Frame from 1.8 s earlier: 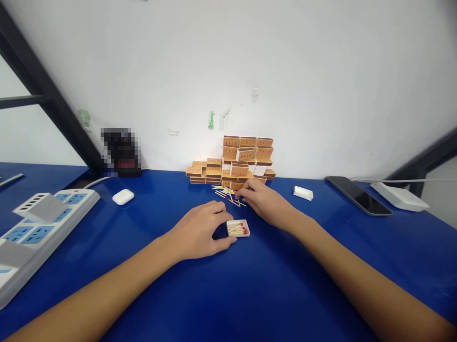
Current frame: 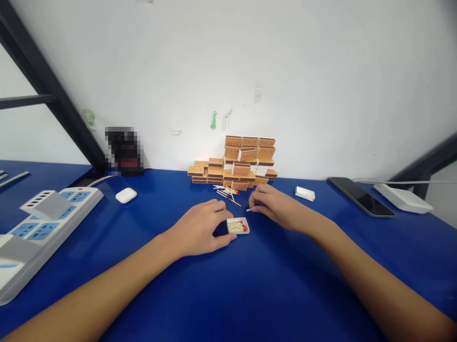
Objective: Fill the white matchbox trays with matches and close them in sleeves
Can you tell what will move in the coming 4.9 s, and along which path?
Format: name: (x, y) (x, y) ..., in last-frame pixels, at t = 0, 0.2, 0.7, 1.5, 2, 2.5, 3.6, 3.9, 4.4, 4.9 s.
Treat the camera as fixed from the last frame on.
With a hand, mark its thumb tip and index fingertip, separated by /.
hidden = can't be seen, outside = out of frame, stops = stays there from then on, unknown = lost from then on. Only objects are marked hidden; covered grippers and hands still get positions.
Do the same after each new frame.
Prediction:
white matchbox tray: (238, 226) (238, 225) (234, 224) (239, 227) (243, 234) (245, 237) (234, 222) (237, 228) stops
small bunch of red-tipped matches: hidden hidden hidden (222, 193) (222, 193) (222, 193) (222, 193) (225, 192) (231, 201) (234, 222)
left hand: (236, 235)/(235, 224) (236, 235)/(235, 224) (234, 232)/(228, 224) (236, 237)/(234, 226) (238, 244)/(237, 231) (241, 248)/(240, 234) (234, 231)/(229, 222) (236, 239)/(234, 226) (235, 238)/(232, 225) (235, 235)/(229, 227)
right hand: (253, 206)/(252, 210) (254, 205)/(255, 211) (238, 219)/(238, 227) (237, 195)/(236, 200) (240, 198)/(239, 203) (237, 202)/(225, 205) (238, 208)/(238, 213) (232, 193)/(233, 194) (238, 199)/(240, 202) (236, 222)/(239, 228)

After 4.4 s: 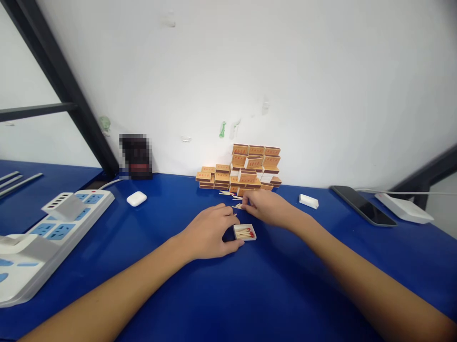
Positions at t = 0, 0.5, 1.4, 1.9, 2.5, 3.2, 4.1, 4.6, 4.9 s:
white matchbox tray: (245, 233) (244, 231) (246, 229) (249, 232) (250, 234) (251, 230) (258, 205) (258, 203) (260, 202)
orange matchbox sleeve: (276, 181) (276, 181) (276, 181) (278, 179) (262, 193) (235, 201) (237, 204) (237, 199) (241, 200)
small bunch of red-tipped matches: (239, 206) (244, 227) (245, 228) hidden hidden hidden hidden hidden hidden
left hand: (244, 242)/(240, 229) (244, 239)/(238, 231) (244, 239)/(240, 231) (249, 242)/(248, 227) (242, 215)/(238, 187) (232, 209)/(234, 194) (231, 211)/(236, 195) (235, 205)/(235, 192) (237, 205)/(236, 193)
right hand: (245, 204)/(247, 207) (245, 226)/(248, 232) (252, 226)/(251, 232) (280, 179)/(286, 187) (271, 192)/(277, 199) (254, 243)/(256, 230) (259, 216)/(257, 200) (258, 211)/(258, 197) (257, 210)/(256, 197)

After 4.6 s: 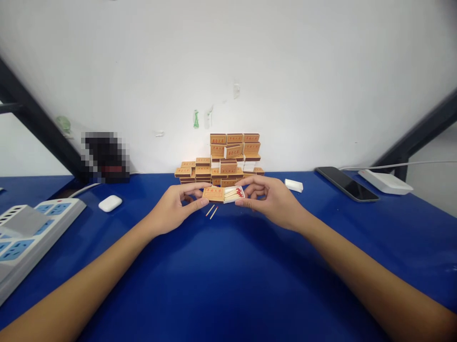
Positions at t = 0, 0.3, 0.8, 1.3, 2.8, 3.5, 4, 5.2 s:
orange matchbox sleeve: (214, 194) (218, 194) (221, 192) (186, 168) (187, 162) stops
white matchbox tray: (293, 185) (293, 185) (293, 185) (293, 185) (295, 185) (221, 232) (219, 231) (218, 234)
small bunch of red-tipped matches: (224, 200) (224, 200) (224, 200) (224, 200) (224, 200) (224, 200) (224, 204) (218, 231)
left hand: (210, 200)/(212, 186) (213, 199)/(214, 187) (215, 198)/(217, 185) (185, 176)/(181, 165) (196, 188)/(193, 186) (220, 246)/(217, 225) (218, 246)/(213, 230) (216, 244)/(206, 235)
right hand: (235, 203)/(236, 189) (233, 202)/(234, 189) (220, 209)/(228, 176) (229, 205)/(228, 177) (293, 187)/(297, 180) (227, 206)/(228, 201) (228, 203)/(231, 206) (238, 232)/(225, 230)

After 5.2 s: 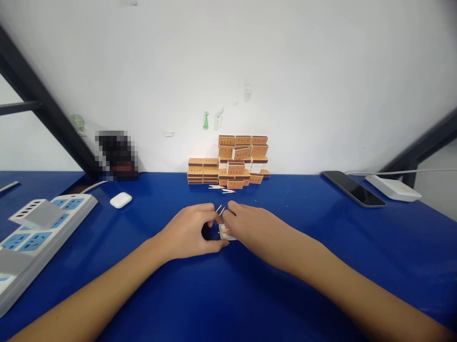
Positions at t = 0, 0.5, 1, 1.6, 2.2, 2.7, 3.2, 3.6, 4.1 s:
red-tipped match: (218, 208) (218, 208) (218, 208) (218, 208) (218, 208) (218, 208) (218, 208) (221, 211) (234, 215)
right hand: (246, 231)/(233, 229) (228, 230)/(230, 231) (230, 230)/(233, 236) (232, 232)/(233, 237) (232, 224)/(233, 230) (227, 211)/(227, 213) (230, 212)/(230, 217) (225, 211)/(221, 212) (239, 208)/(239, 216)

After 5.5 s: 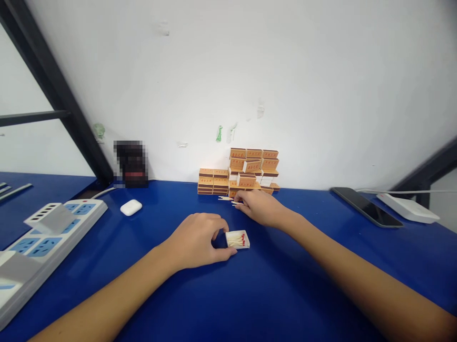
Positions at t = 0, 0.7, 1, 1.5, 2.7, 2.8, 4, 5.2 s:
few red-tipped matches: (237, 203) (239, 219) (232, 237) hidden hidden hidden hidden hidden
few red-tipped matches: (225, 199) (225, 199) (225, 199) (224, 198) (233, 236) (232, 238) (236, 242) (242, 244)
left hand: (234, 250)/(227, 239) (233, 249)/(224, 238) (232, 249)/(224, 240) (233, 251)/(226, 240) (233, 251)/(218, 243) (234, 251)/(225, 241) (236, 251)/(229, 241) (237, 253)/(225, 245)
right hand: (238, 204)/(238, 204) (242, 223)/(245, 224) (236, 239)/(241, 243) (228, 203)/(226, 198) (233, 237)/(238, 240) (236, 238)/(238, 242) (245, 240)/(243, 246) (241, 237)/(241, 240)

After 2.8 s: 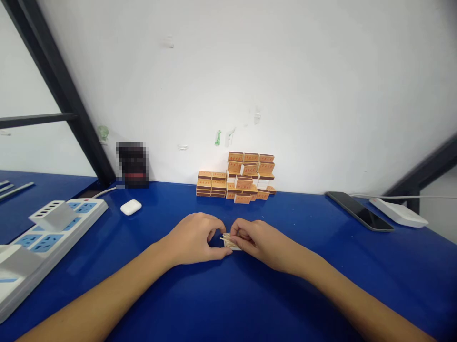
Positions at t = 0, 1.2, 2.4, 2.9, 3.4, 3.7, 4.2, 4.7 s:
white matchbox tray: (232, 242) (235, 244) (238, 246) (237, 241) (230, 227) (229, 225) (226, 221) (225, 220)
few red-tipped matches: (228, 239) (233, 243) (237, 245) hidden hidden hidden hidden hidden
left hand: (230, 252)/(222, 242) (231, 252)/(226, 243) (233, 254)/(221, 246) (232, 252)/(226, 241) (226, 235)/(221, 226) (225, 233)/(220, 225) (223, 229)/(217, 222) (223, 227)/(216, 220)
right hand: (232, 240)/(234, 243) (241, 241)/(238, 247) (236, 238)/(237, 241) (256, 220)/(256, 224) (260, 212)/(264, 218) (262, 213)/(264, 218) (260, 217)/(259, 221) (258, 217)/(259, 222)

